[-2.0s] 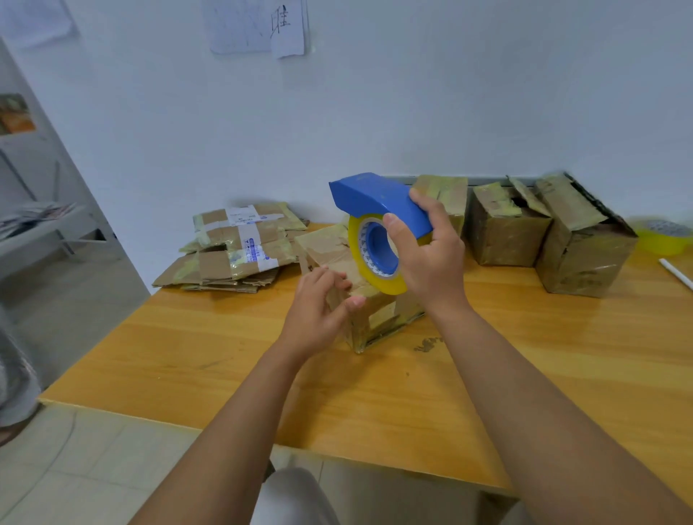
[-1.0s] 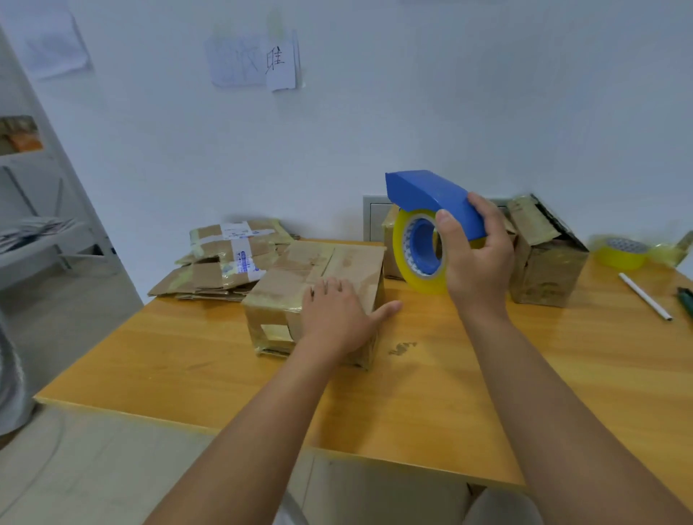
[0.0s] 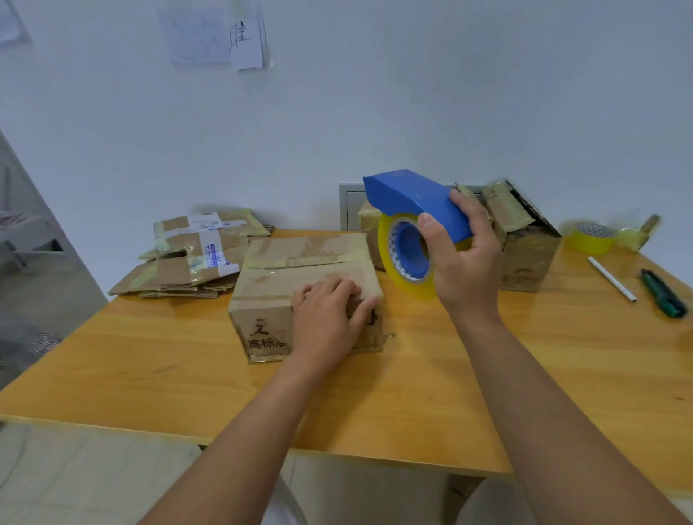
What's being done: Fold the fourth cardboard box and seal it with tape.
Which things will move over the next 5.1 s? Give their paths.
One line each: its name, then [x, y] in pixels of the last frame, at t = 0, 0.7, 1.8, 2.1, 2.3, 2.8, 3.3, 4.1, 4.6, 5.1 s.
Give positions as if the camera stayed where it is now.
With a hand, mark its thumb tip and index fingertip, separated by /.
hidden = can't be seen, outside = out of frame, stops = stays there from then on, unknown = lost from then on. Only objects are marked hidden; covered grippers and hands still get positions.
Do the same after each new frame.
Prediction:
blue tape dispenser with yellow tape roll: [415, 229] [427, 249] [458, 301] [455, 309] [455, 307] [460, 316] stops
cardboard box with black Chinese print: [306, 294] [307, 294] [306, 293] [306, 293] [305, 292] [323, 253] [290, 246] [283, 305] [313, 267] [335, 261]
left hand: [374, 296]/[358, 296] [376, 294]/[354, 298] [384, 313]/[362, 264] [364, 317]/[385, 279] [365, 315]/[382, 284] [303, 269]/[273, 245] [270, 314]/[255, 311] [249, 331]/[216, 280] [281, 297]/[288, 264] [306, 285]/[314, 259]
right hand: [429, 217]/[449, 195] [440, 238]/[460, 215] [414, 319]/[426, 273] [409, 333]/[422, 292] [401, 321]/[423, 293] [379, 255]/[373, 257] [320, 268]/[329, 242] [317, 313]/[324, 282] [344, 273]/[342, 260] [373, 267]/[368, 261]

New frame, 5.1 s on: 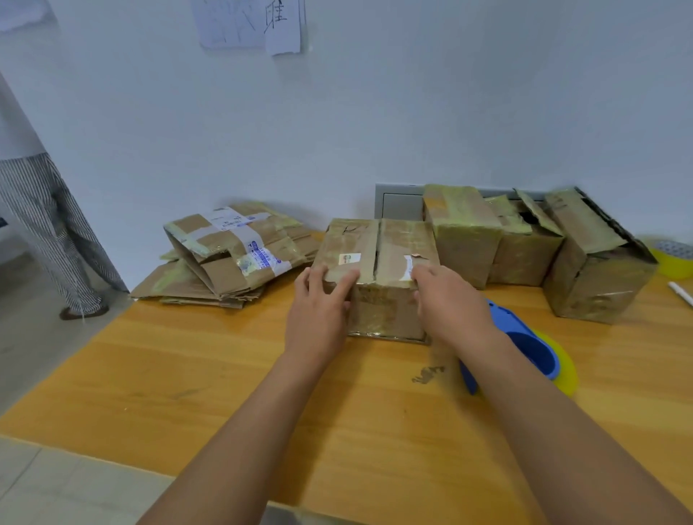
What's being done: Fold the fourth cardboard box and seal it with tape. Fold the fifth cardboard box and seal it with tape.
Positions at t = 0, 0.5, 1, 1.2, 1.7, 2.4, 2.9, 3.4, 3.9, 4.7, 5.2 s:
cardboard box with black Chinese print: [376, 277] [392, 250] [395, 232] stops
cardboard box with white and blue printed tape: [238, 247] [238, 247] [238, 247] [238, 247] [238, 247] [238, 247] [238, 247] [238, 247] [241, 249] [314, 310] [334, 299]
left hand: [342, 304]/[353, 275] [390, 279]/[367, 243] [390, 257]/[372, 226] [395, 254]/[377, 220] [376, 253]/[374, 230] [365, 263]/[362, 228] [252, 304]/[242, 271] [247, 286]/[229, 262] [250, 280]/[241, 262] [283, 278]/[219, 213] [288, 208]/[235, 183]
right hand: [422, 289]/[417, 281] [394, 285]/[417, 239] [401, 263]/[421, 218] [406, 263]/[426, 215] [410, 273]/[411, 236] [401, 270]/[413, 225] [314, 338]/[325, 307] [315, 335]/[327, 313] [325, 332]/[335, 300] [328, 314]/[358, 238] [362, 305]/[400, 230]

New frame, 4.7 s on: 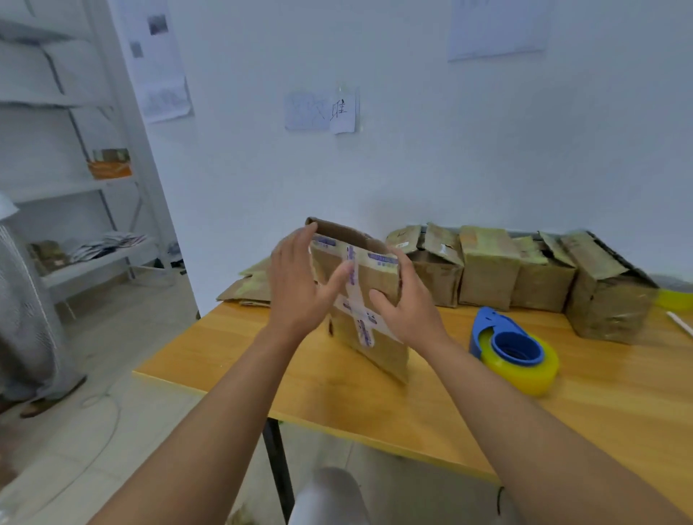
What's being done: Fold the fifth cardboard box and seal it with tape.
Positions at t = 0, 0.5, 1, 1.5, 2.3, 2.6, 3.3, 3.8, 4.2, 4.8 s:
cardboard box with white and blue printed tape: [357, 301] [371, 298] [384, 299] [392, 304] [397, 307] [398, 306] [397, 309] [397, 311] [398, 316] [394, 340]
left hand: [346, 260]/[313, 226] [346, 229]/[312, 216] [350, 237]/[331, 230] [355, 261]/[332, 239] [355, 265]/[344, 245] [361, 272]/[343, 255] [359, 261]/[331, 236] [372, 263]/[364, 219] [396, 286]/[377, 261] [389, 313]/[370, 287]
right hand: [369, 290]/[389, 246] [390, 291]/[416, 243] [402, 275]/[416, 241] [415, 279]/[441, 251] [435, 274]/[455, 241] [434, 279]/[438, 262] [438, 271]/[433, 266] [433, 273]/[461, 233] [410, 275]/[424, 253] [399, 309]/[419, 283]

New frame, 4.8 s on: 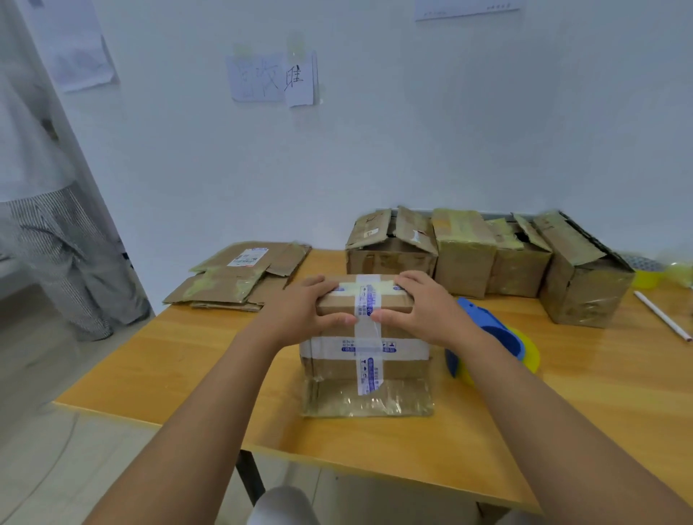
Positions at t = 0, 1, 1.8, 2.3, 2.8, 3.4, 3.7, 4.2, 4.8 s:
blue tape dispenser with yellow tape roll: [496, 338] [496, 338] [505, 337] [383, 251] [355, 263] [322, 243] [347, 241] [349, 238] [340, 241]
left hand: [359, 318]/[338, 284] [376, 304]/[372, 281] [373, 300]/[370, 282] [368, 301]/[358, 296] [322, 292]/[327, 288] [324, 294]/[330, 291] [323, 294]/[329, 289] [324, 294]/[331, 291] [301, 227]/[323, 255]
right hand: [370, 312]/[392, 277] [388, 299]/[378, 280] [462, 335]/[477, 320] [385, 264]/[388, 232] [365, 280]/[371, 250] [357, 243]/[363, 207] [377, 230]/[376, 204] [379, 226]/[374, 213] [386, 225]/[378, 212]

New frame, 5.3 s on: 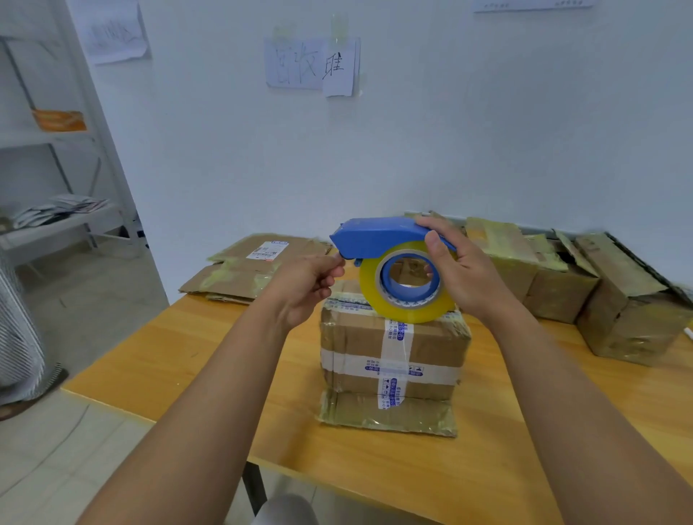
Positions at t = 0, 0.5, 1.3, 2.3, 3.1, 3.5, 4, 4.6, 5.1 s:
blue tape dispenser with yellow tape roll: [401, 266] [387, 254] [401, 268] [402, 272] [403, 272] [411, 265] [420, 268] [461, 278] [453, 277]
cardboard box with white and blue printed tape: [392, 358] [392, 358] [392, 358] [392, 358] [392, 359] [395, 347] [401, 348] [407, 348] [401, 342]
left hand: [341, 261]/[345, 265] [316, 267]/[320, 268] [318, 293]/[320, 296] [324, 304]/[325, 314] [361, 332]/[342, 286] [362, 313]/[353, 274] [397, 312]/[370, 275] [407, 319]/[382, 282] [414, 329]/[395, 290]
right hand: [430, 232]/[412, 220] [401, 220]/[385, 208] [415, 230]/[400, 220] [408, 230]/[398, 223] [409, 227]/[400, 222] [414, 221]/[408, 215] [418, 222]/[407, 220] [464, 236]/[449, 230] [449, 230]/[441, 228]

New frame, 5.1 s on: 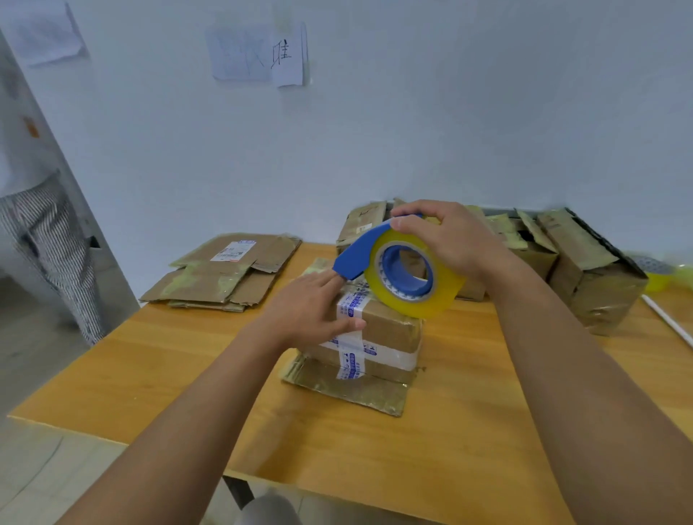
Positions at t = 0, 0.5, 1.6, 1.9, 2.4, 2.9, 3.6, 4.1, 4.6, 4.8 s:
blue tape dispenser with yellow tape roll: [402, 265] [423, 267] [470, 297] [493, 306] [513, 337] [523, 341] [543, 361] [510, 377] [504, 340] [493, 336]
left hand: [369, 321]/[353, 282] [377, 322]/[367, 269] [424, 331]/[397, 285] [416, 326]/[391, 282] [430, 325]/[422, 289] [427, 324]/[424, 294] [442, 321]/[425, 300] [437, 328]/[420, 300] [429, 302]/[416, 283] [431, 312]/[413, 285]
right hand: [393, 217]/[387, 216] [422, 226]/[410, 216] [473, 262]/[463, 248] [501, 272]/[490, 256] [528, 315]/[518, 296] [541, 324]/[532, 298] [550, 347]/[529, 325] [487, 361]/[475, 340] [505, 316]/[509, 298] [494, 316]/[505, 299]

